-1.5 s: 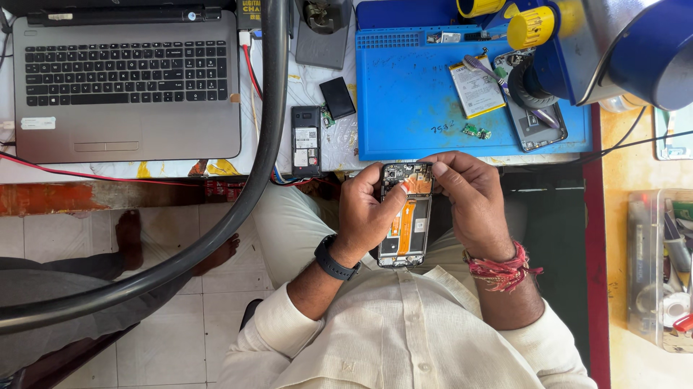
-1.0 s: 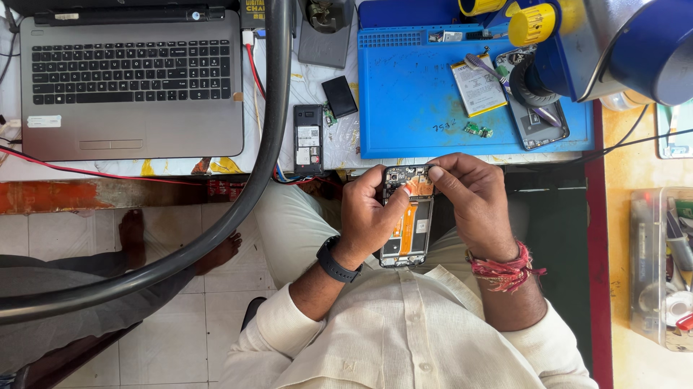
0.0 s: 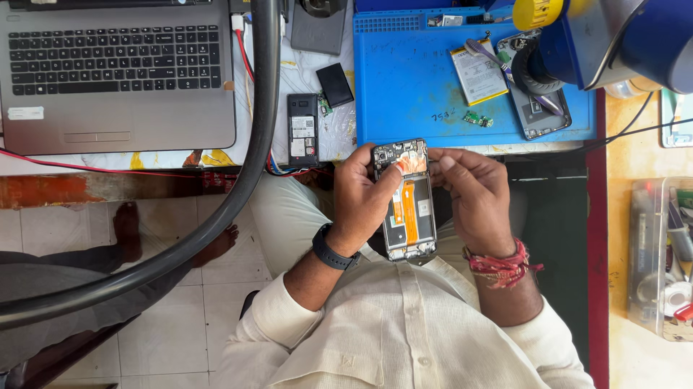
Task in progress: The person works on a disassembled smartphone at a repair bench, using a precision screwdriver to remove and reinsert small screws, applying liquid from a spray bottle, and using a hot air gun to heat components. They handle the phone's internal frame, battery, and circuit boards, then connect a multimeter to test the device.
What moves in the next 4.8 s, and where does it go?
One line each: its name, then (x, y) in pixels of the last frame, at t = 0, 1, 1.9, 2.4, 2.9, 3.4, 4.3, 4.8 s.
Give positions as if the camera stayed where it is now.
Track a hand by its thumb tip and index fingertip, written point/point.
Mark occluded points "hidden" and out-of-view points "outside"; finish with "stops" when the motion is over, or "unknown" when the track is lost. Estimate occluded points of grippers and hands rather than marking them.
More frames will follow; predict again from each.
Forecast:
opened smartphone frame with orange flex cable: (406, 200) (414, 187) (417, 186) (417, 186) (422, 185) (418, 192) (388, 127) (388, 111)
left hand: (398, 166)/(402, 161) (371, 150)/(390, 124) (382, 166)/(395, 131) (379, 163)/(393, 126) (382, 149)/(395, 123) (401, 163)/(402, 133) (363, 111)/(351, 88) (365, 102)/(346, 82)
right hand: (444, 160)/(430, 152) (433, 165)/(432, 138) (438, 163)/(438, 138) (438, 162)/(439, 139) (442, 162)/(440, 141) (428, 150)/(426, 140) (411, 167)/(448, 122) (472, 123)/(478, 114)

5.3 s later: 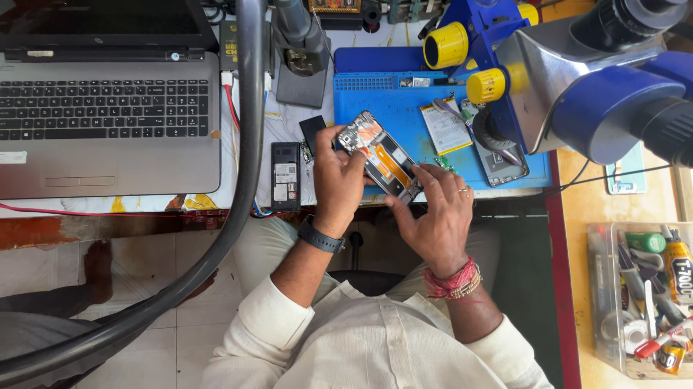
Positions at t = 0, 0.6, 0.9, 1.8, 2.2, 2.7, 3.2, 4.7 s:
opened smartphone frame with orange flex cable: (381, 160) (385, 175) (385, 175) (384, 176) (384, 176) (384, 175) (387, 158) (379, 128)
left hand: (363, 148)/(348, 127) (375, 160)/(367, 133) (377, 159)/(369, 134) (379, 160)/(369, 134) (377, 159)/(370, 134) (384, 157)/(377, 131) (374, 139)/(361, 108) (295, 172)/(266, 145)
right hand: (388, 197)/(416, 168) (397, 170)/(394, 162) (399, 168)/(394, 160) (396, 170)/(388, 154) (400, 171)/(389, 155) (394, 174)/(389, 156) (402, 173)/(424, 141) (343, 173)/(355, 141)

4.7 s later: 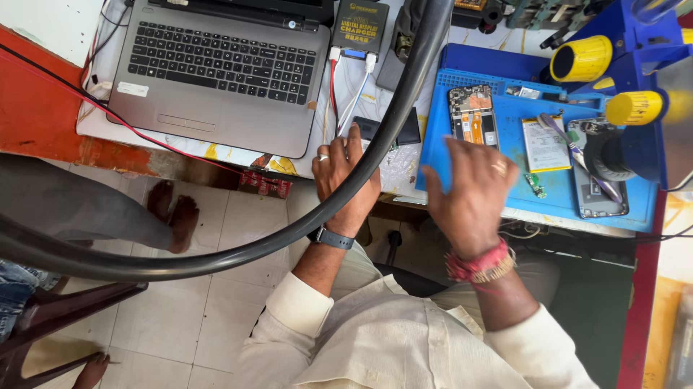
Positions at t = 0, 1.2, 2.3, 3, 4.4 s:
small green circuit board: hidden hidden hidden (430, 209) (451, 191)
small black phone battery: (408, 128) (351, 165) hidden hidden (364, 153)
left hand: (372, 157)/(354, 125) (358, 193)/(332, 164) (370, 193)/(352, 172) (423, 202)/(431, 194) (452, 186)/(459, 175)
right hand: (424, 169)/(448, 139) (351, 191)/(362, 153) (398, 146)/(393, 137) (469, 204)/(478, 195) (503, 181)/(511, 184)

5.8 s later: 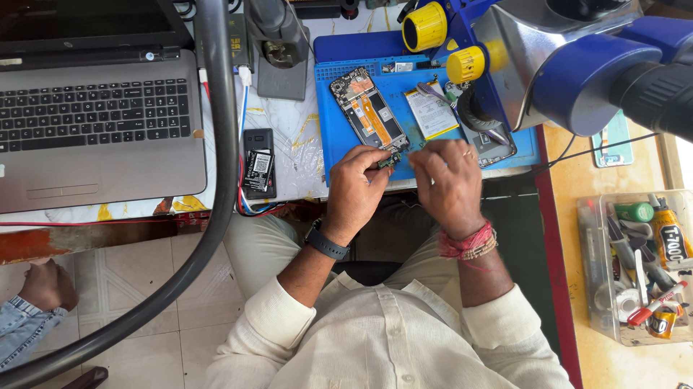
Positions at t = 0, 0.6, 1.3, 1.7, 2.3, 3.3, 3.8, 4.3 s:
right hand: (414, 160)/(415, 155) (405, 169)/(395, 158) (413, 162)/(401, 148) stops

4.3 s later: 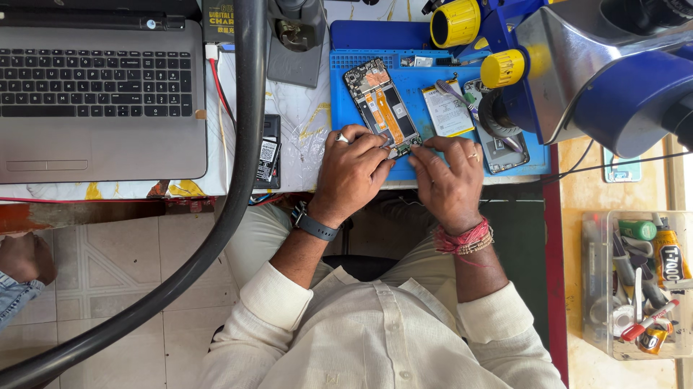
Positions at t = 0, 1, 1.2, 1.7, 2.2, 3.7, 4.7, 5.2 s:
left hand: (392, 164)/(386, 155) (390, 165)/(385, 155) (389, 165)/(384, 155) (390, 165)/(383, 157) (390, 164)/(384, 154) (389, 164)/(386, 154) (394, 168)/(395, 145) (395, 166)/(397, 145)
right hand: (411, 157)/(414, 146) (405, 161)/(398, 148) (403, 163)/(399, 147) (400, 162)/(400, 149) (398, 161)/(402, 149) (420, 164)/(419, 148) (415, 157)/(423, 160) (428, 145)/(435, 144)

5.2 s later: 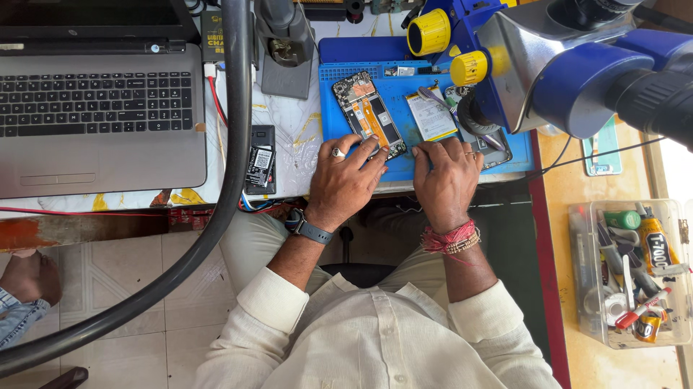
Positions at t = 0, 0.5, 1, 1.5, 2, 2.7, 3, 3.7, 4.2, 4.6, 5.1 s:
red charging cable with green plug: (219, 106) (219, 106) (219, 106) (254, 220) (255, 259) (311, 278) (370, 260) (369, 283) (330, 242) (280, 228) (269, 230)
left hand: (386, 170)/(386, 150) (383, 170)/(384, 150) (337, 226)/(336, 219) (266, 207)/(261, 206) (272, 232)/(271, 234) (260, 224)/(267, 230) (251, 218)/(258, 222) (359, 262)/(359, 271) (360, 248)/(359, 250) (306, 239)/(319, 253) (314, 242)/(330, 255)
right hand: (416, 149)/(422, 147) (443, 163)/(446, 157) (411, 230)/(424, 245) (380, 245)/(382, 240) (363, 255)/(363, 245) (419, 320)/(397, 283) (516, 321)/(501, 276) (419, 280)/(418, 268) (409, 212)/(429, 197) (412, 133)/(444, 119) (425, 127)/(432, 118)

